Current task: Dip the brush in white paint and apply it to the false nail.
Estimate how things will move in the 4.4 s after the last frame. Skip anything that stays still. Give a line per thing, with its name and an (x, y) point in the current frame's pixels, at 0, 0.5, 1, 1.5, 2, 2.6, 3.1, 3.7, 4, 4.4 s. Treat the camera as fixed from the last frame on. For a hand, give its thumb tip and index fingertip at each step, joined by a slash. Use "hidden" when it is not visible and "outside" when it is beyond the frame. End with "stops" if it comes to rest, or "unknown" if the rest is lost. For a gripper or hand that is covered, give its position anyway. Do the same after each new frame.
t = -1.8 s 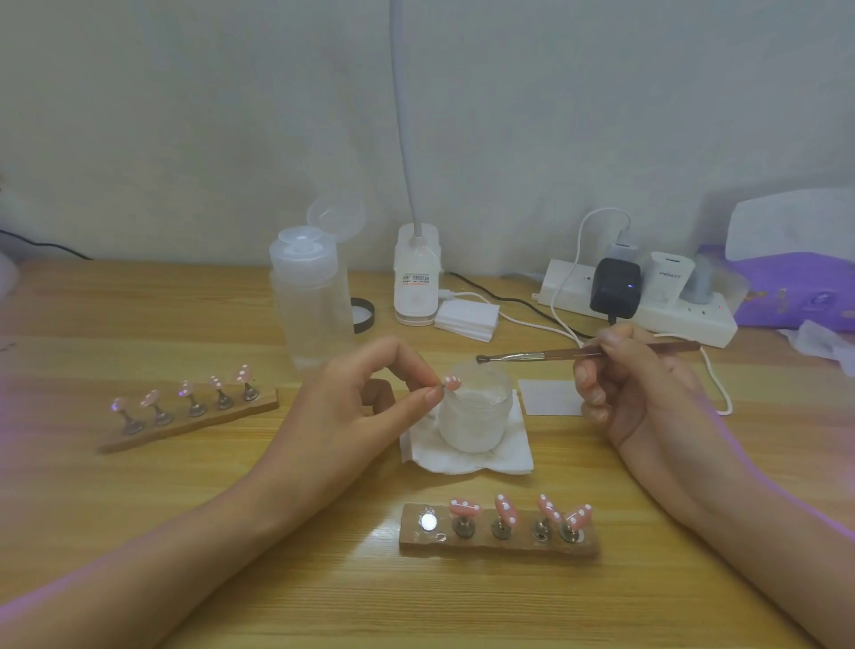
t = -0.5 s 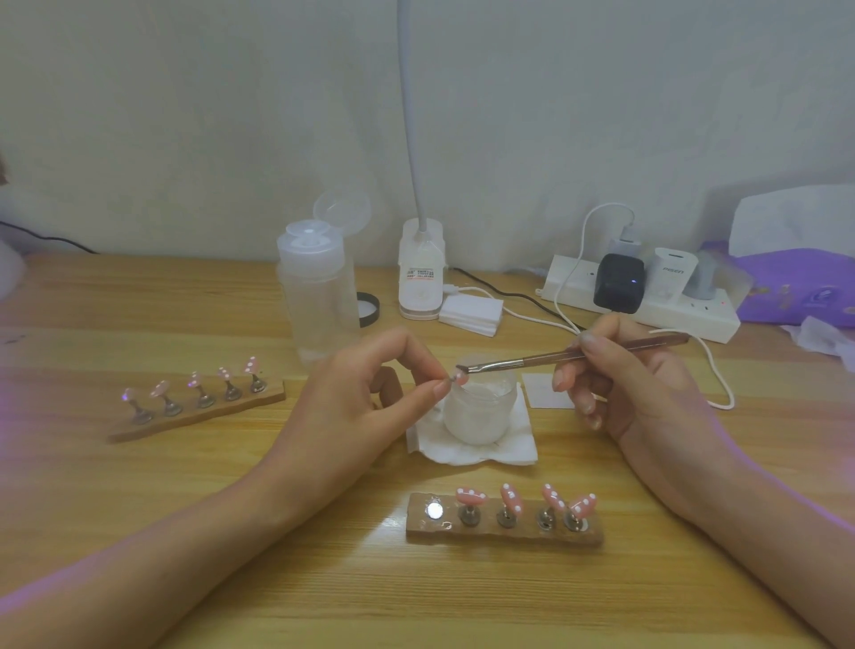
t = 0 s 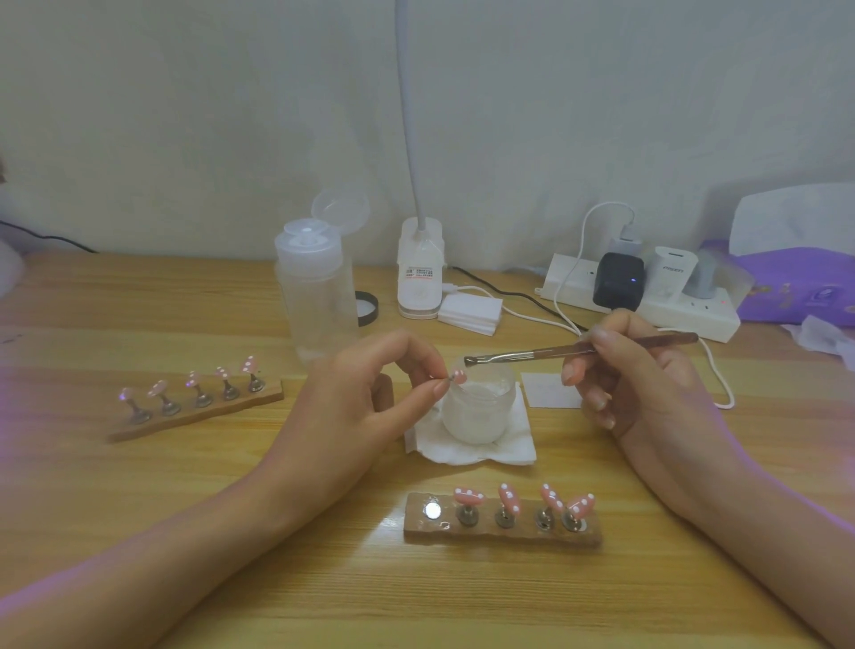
right hand: (586, 326)/(603, 356) (584, 331)/(592, 357) (579, 327)/(594, 355) (582, 327)/(594, 355) (576, 329)/(588, 357) (581, 331)/(595, 357) (584, 330)/(605, 356) (575, 333)/(589, 359) (575, 334)/(586, 357) (582, 334)/(593, 357)

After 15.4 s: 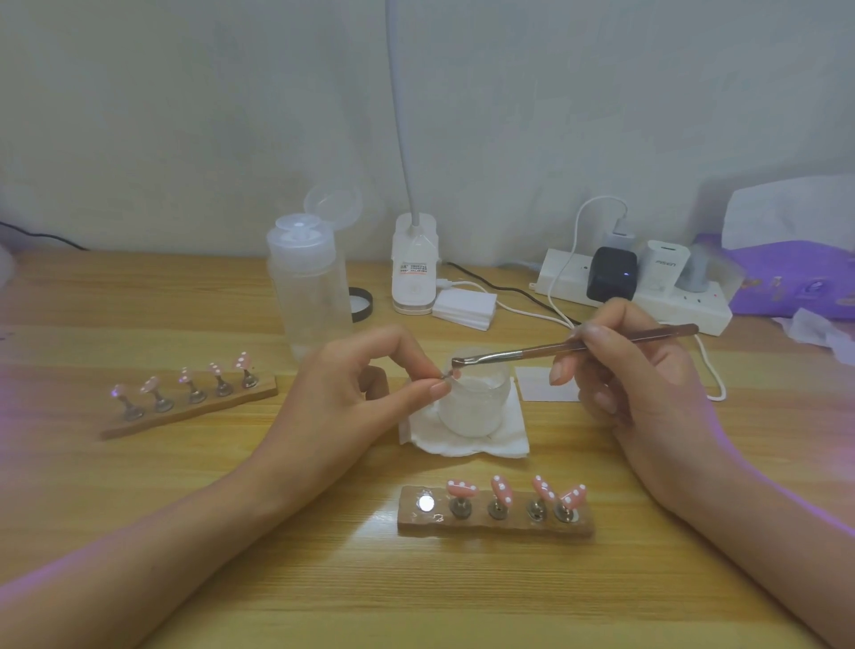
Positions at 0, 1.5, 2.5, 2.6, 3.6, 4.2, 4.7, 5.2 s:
right hand: (582, 324)/(593, 350) (563, 328)/(579, 350) (580, 330)/(584, 352) (588, 325)/(599, 350) (586, 321)/(600, 350) (575, 323)/(583, 346) (582, 320)/(596, 346) (572, 326)/(586, 353)

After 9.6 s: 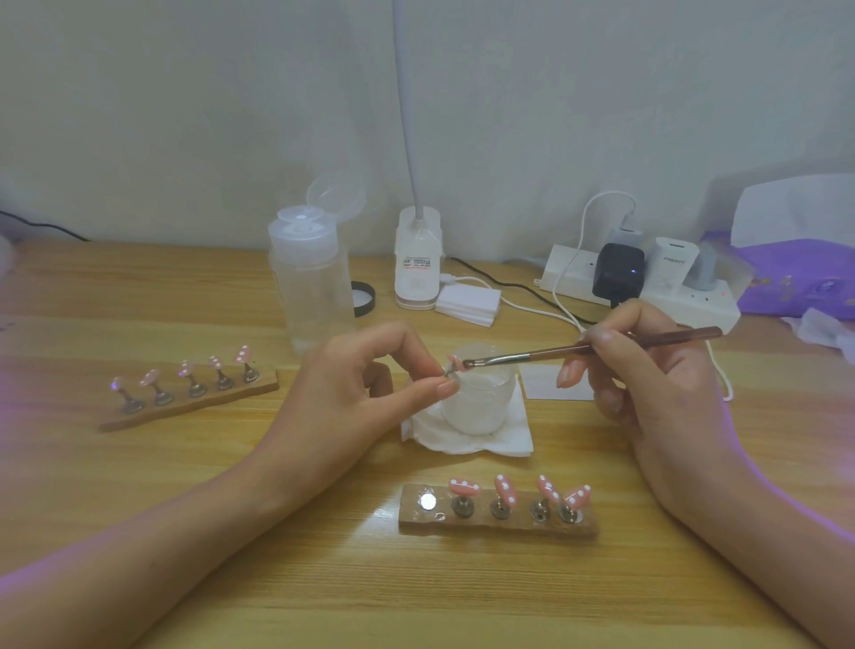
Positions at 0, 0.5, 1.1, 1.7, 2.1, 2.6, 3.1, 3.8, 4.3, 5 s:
brown-handled nail brush: (593, 347) (588, 345) (597, 340) (588, 351) (589, 351) (629, 339) (571, 344) (587, 349) (590, 342) (598, 343)
right hand: (592, 326)/(604, 351) (586, 321)/(602, 350) (592, 317)/(610, 348) (576, 328)/(596, 355) (580, 329)/(593, 355) (619, 318)/(640, 348) (581, 325)/(592, 353) (584, 325)/(599, 353) (592, 317)/(607, 348) (602, 324)/(615, 351)

